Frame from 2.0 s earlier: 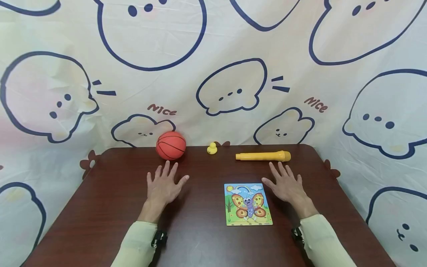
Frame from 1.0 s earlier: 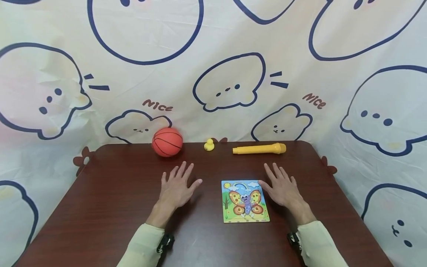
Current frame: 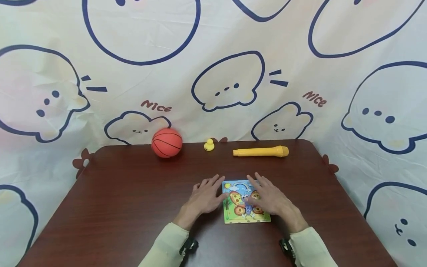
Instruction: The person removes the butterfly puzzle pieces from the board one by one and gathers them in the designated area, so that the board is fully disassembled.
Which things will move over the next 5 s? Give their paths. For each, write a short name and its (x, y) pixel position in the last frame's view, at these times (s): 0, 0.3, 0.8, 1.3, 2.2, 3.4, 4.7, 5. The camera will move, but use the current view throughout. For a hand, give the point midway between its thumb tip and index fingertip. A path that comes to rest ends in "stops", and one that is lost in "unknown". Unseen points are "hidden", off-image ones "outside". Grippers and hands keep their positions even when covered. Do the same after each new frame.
puzzle piece with yellow sun: (231, 188) (231, 188) (231, 188) (231, 186) (230, 185) (199, 185) (173, 185) (173, 186)
left hand: (222, 187) (226, 191) (226, 191) (225, 189) (227, 185) (194, 182) (166, 181) (168, 179)

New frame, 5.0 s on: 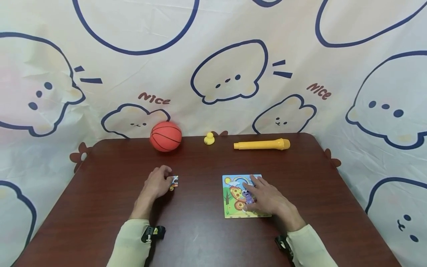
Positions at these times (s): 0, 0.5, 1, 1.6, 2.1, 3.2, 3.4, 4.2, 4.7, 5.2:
blue puzzle piece with butterfly antenna: (242, 180) (242, 180) (242, 180) (242, 180) (242, 180) (243, 181) (243, 181) (236, 180) (222, 181) (207, 179)
left hand: (168, 174) (195, 176) (214, 178) (228, 182) (233, 185) (237, 182) (237, 182) (231, 178) (216, 178) (200, 176)

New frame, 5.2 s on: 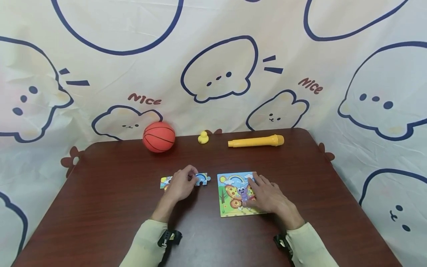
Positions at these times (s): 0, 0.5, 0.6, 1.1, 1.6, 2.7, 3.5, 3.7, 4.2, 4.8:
blue puzzle piece with butterfly antenna: (201, 179) (188, 178) (187, 179) (184, 180) stops
left hand: (194, 176) (180, 176) (179, 176) (178, 177) (181, 178) (214, 177) (234, 182) (237, 183) (242, 186) (243, 187)

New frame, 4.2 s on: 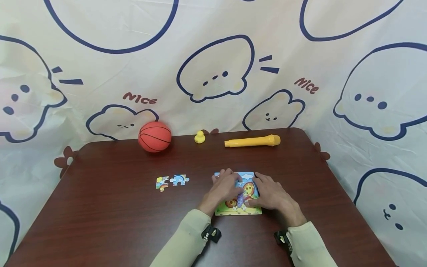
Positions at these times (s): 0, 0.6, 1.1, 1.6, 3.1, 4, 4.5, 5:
puzzle piece with cloud and wing tip: (247, 179) (247, 178) (247, 178) (246, 178) (219, 177) (197, 177) stops
left hand: (238, 186) (239, 186) (241, 181) (239, 182) (215, 180) (192, 179) (192, 178) (205, 184)

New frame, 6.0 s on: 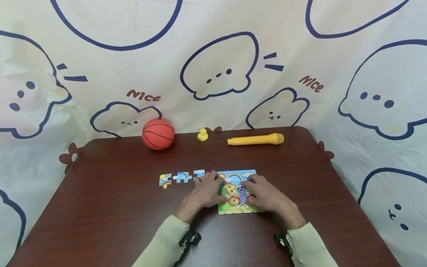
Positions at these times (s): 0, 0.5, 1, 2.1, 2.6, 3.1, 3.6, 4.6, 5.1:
puzzle piece with tree and yellow wing: (227, 191) (227, 191) (227, 190) (223, 188) (205, 185) (189, 188) (176, 190) (166, 193) (166, 193)
left hand: (223, 191) (222, 192) (223, 192) (216, 183) (200, 182) (183, 184) (169, 185) (157, 190) (159, 185)

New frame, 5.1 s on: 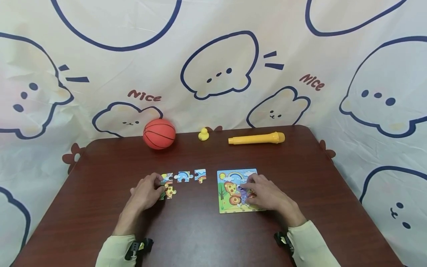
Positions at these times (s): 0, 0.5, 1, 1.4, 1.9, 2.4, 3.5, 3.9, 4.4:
left hand: (160, 184) (178, 181) (196, 184) (212, 187) (224, 190) (232, 190) (233, 189) (234, 188) (232, 181)
right hand: (239, 194) (239, 194) (240, 193) (240, 193) (239, 191) (246, 191) stops

